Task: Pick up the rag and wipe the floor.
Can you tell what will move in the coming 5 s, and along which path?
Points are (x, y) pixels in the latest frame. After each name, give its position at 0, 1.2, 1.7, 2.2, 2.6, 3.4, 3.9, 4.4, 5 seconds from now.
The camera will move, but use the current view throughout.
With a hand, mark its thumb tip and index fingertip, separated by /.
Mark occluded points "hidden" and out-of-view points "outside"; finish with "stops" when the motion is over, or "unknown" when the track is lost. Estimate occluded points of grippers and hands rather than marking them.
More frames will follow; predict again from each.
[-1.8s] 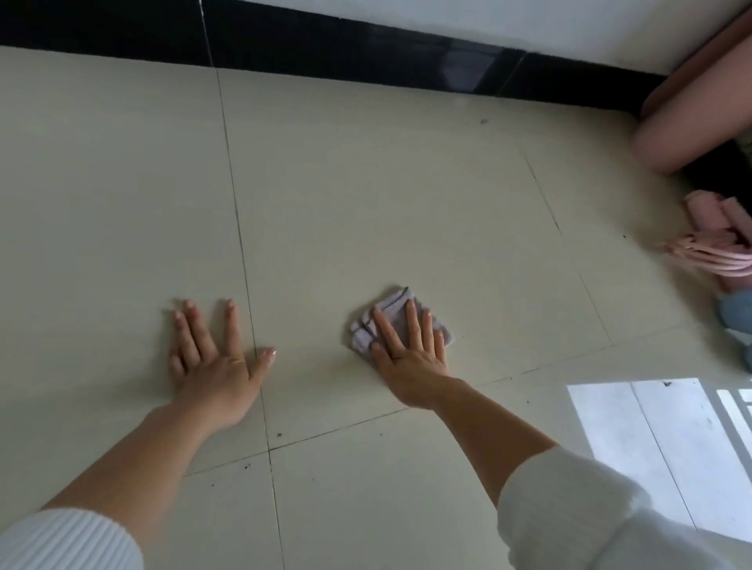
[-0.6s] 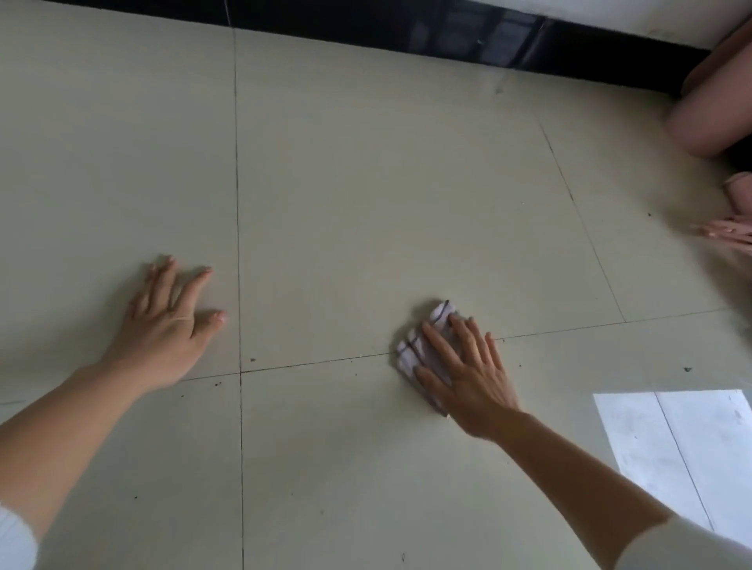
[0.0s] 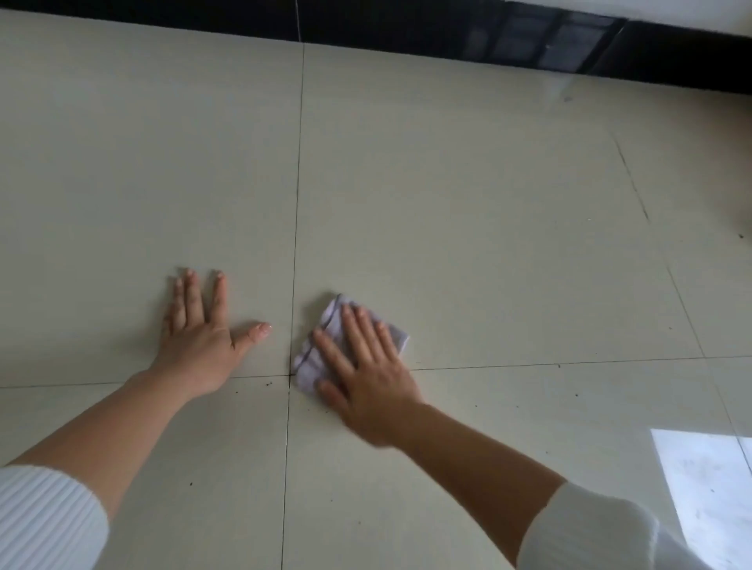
folded gray-purple rag: (347, 347) (367, 392) (292, 367) (376, 294) (280, 371) (183, 221) (364, 208) (286, 409) (332, 199)
left hand: (264, 322)/(215, 269) (237, 333)/(200, 284) (232, 330)/(198, 289) (216, 329)/(196, 285) (191, 311)/(138, 271) (182, 296)/(103, 256) (183, 298)/(110, 261) (188, 304)/(109, 259) (190, 304)/(115, 261)
right hand: (319, 377)/(318, 326) (350, 425)/(348, 370) (260, 399)/(265, 349) (349, 305)/(359, 263) (267, 402)/(253, 352) (162, 238)/(149, 204) (334, 207)/(358, 180) (257, 441)/(265, 392) (298, 200)/(322, 176)

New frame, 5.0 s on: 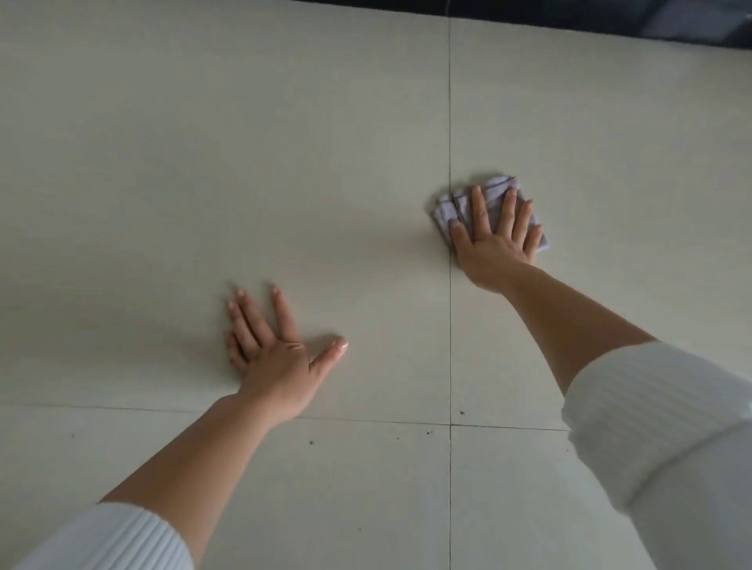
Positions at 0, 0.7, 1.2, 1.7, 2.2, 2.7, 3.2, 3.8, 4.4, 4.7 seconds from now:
folded gray-purple rag: (489, 221) (440, 284) (486, 444) (295, 423) (190, 495) (328, 445) (416, 402) (379, 319) (241, 363) (399, 250)
left hand: (344, 335)/(271, 284) (326, 328)/(273, 283) (212, 380)/(189, 303) (203, 378)/(182, 300) (196, 382)/(182, 302) (201, 378)/(183, 300) (174, 380)/(158, 295) (148, 393)/(112, 282) (147, 352)/(110, 277) (143, 270)/(118, 225)
right hand: (452, 221)/(475, 190) (408, 293)/(413, 251) (454, 457)/(472, 395) (254, 428)/(285, 378) (151, 519)/(184, 446) (280, 433)/(357, 414) (373, 378)/(435, 363) (357, 320)/(387, 282) (222, 390)/(231, 335) (375, 253)/(406, 220)

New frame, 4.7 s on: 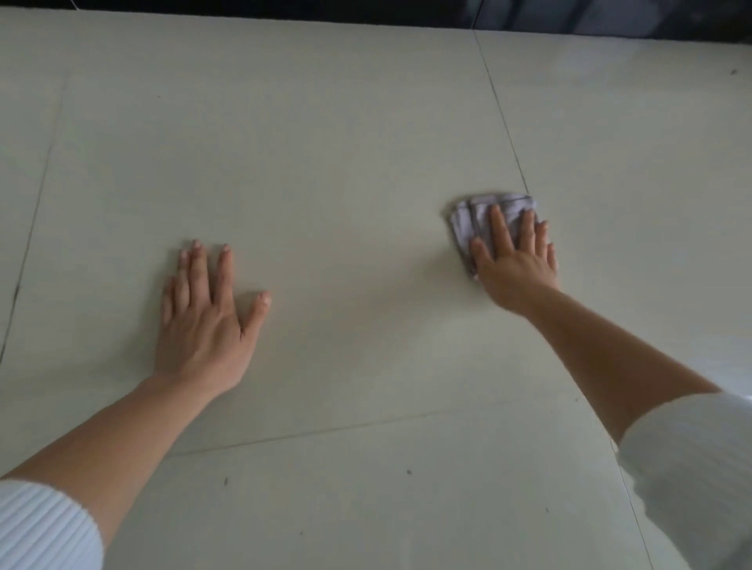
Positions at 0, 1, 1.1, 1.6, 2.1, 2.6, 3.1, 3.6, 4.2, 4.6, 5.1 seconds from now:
folded gray-purple rag: (497, 235) (440, 142) (408, 130) (234, 146) (436, 149) (296, 219) (433, 176) (392, 291) (456, 188) (378, 307) (424, 296)
left hand: (264, 289)/(219, 249) (259, 296)/(221, 257) (259, 298)/(220, 257) (260, 297)/(223, 256) (260, 297)/(222, 257) (258, 295)/(221, 257) (258, 296)/(222, 256) (258, 298)/(222, 255) (259, 298)/(222, 256) (261, 304)/(225, 250) (210, 357)/(195, 296)
right hand: (477, 241)/(495, 207) (412, 135)/(441, 120) (378, 126)/(406, 111) (231, 158)/(216, 128) (406, 139)/(437, 129) (296, 242)/(273, 215) (407, 179)/(422, 151) (393, 320)/(376, 284) (430, 193)/(448, 164) (374, 337)/(356, 289) (392, 304)/(414, 264)

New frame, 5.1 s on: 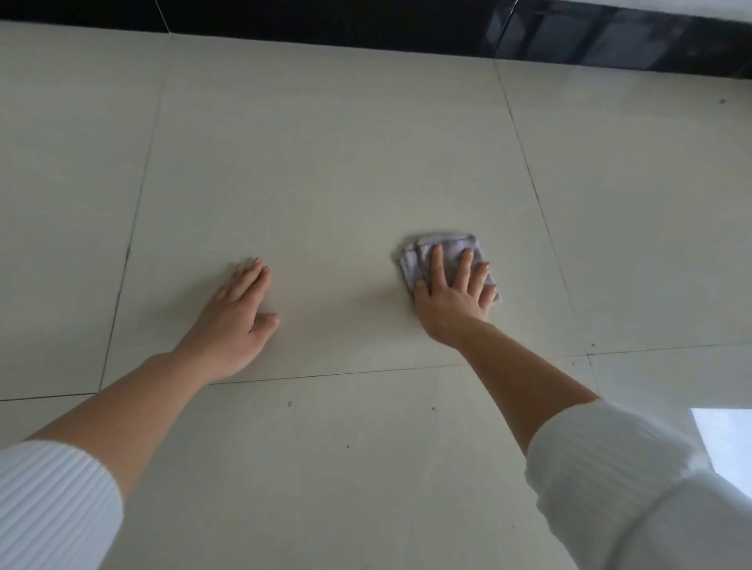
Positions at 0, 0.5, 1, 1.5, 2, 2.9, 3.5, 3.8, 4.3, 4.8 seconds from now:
folded gray-purple rag: (448, 271) (388, 346) (484, 374) (311, 441) (442, 337) (495, 302) (354, 288) (407, 214) (246, 276) (334, 224)
left hand: (276, 310)/(266, 261) (252, 359)/(232, 301) (250, 367)/(228, 306) (250, 367)/(229, 304) (246, 369)/(226, 306) (250, 372)/(231, 305) (263, 361)/(228, 303) (227, 339)/(179, 269) (211, 335)/(172, 263) (101, 210)/(68, 163)
right hand: (422, 276)/(440, 246) (383, 376)/(374, 331) (454, 378)/(476, 353) (312, 483)/(293, 438) (413, 342)/(435, 314) (482, 306)/(489, 281) (360, 310)/(349, 298) (394, 220)/(393, 193) (241, 318)/(229, 269) (318, 229)/(332, 202)

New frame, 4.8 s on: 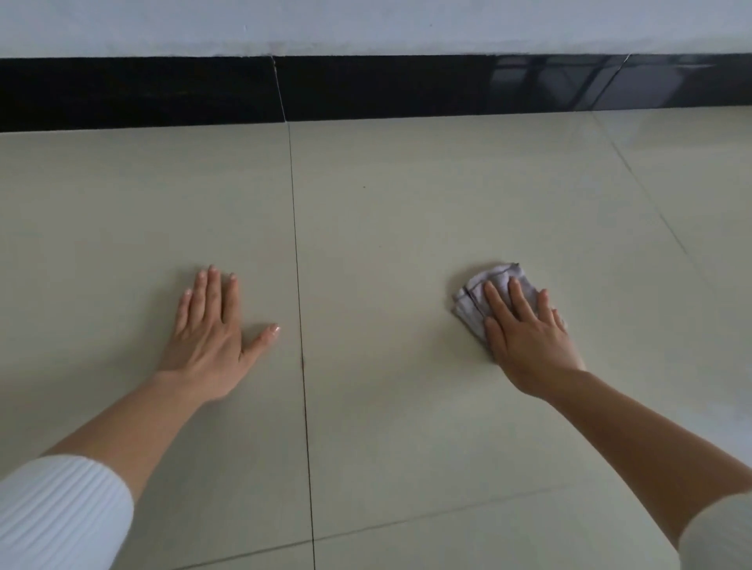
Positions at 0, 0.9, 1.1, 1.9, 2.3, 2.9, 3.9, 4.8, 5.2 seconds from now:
folded gray-purple rag: (502, 308) (335, 354) (364, 280) (278, 262) (395, 209) (270, 269) (547, 327) (453, 411) (539, 333)
left hand: (276, 322)/(226, 271) (263, 322)/(229, 285) (262, 320)/(229, 281) (263, 321)/(231, 285) (262, 321)/(229, 280) (225, 314)/(211, 276) (240, 353)/(222, 314) (223, 417)/(212, 364) (217, 433)/(194, 373)
right hand: (490, 316)/(489, 282) (319, 380)/(324, 344) (345, 295)/(361, 255) (278, 285)/(259, 253) (370, 212)/(394, 189) (261, 291)/(240, 261) (515, 323)/(545, 304) (465, 455)/(453, 408) (531, 360)/(541, 311)

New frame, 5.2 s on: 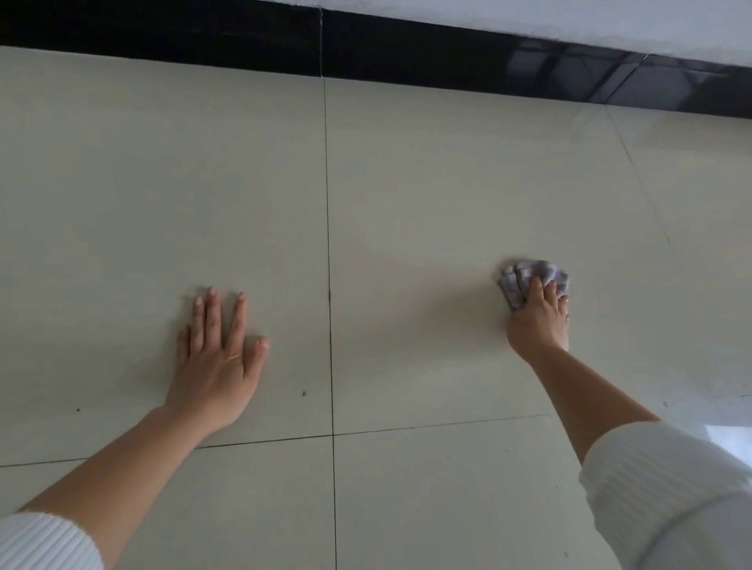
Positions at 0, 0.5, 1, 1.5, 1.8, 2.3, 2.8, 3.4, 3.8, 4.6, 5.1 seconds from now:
folded gray-purple rag: (535, 293) (356, 301) (414, 377) (421, 376) (297, 480) (558, 408) (355, 520) (327, 325) (315, 373) (193, 376) (314, 201)
left hand: (259, 339)/(235, 292) (260, 338)/(237, 294) (254, 359)/(233, 312) (256, 363)/(235, 317) (257, 363)/(235, 316) (247, 377)/(230, 329) (246, 378)/(230, 331) (215, 410)/(175, 351) (185, 411)/(155, 358) (89, 337)/(70, 286) (67, 271)/(23, 233)
right hand: (525, 315)/(539, 275) (374, 330)/(348, 301) (422, 399)/(409, 368) (384, 394)/(386, 363) (292, 537)/(265, 489) (548, 407)/(561, 377) (372, 550)/(338, 512) (308, 346)/(307, 300) (307, 407)/(294, 371) (184, 408)/(170, 372) (282, 206)/(303, 177)

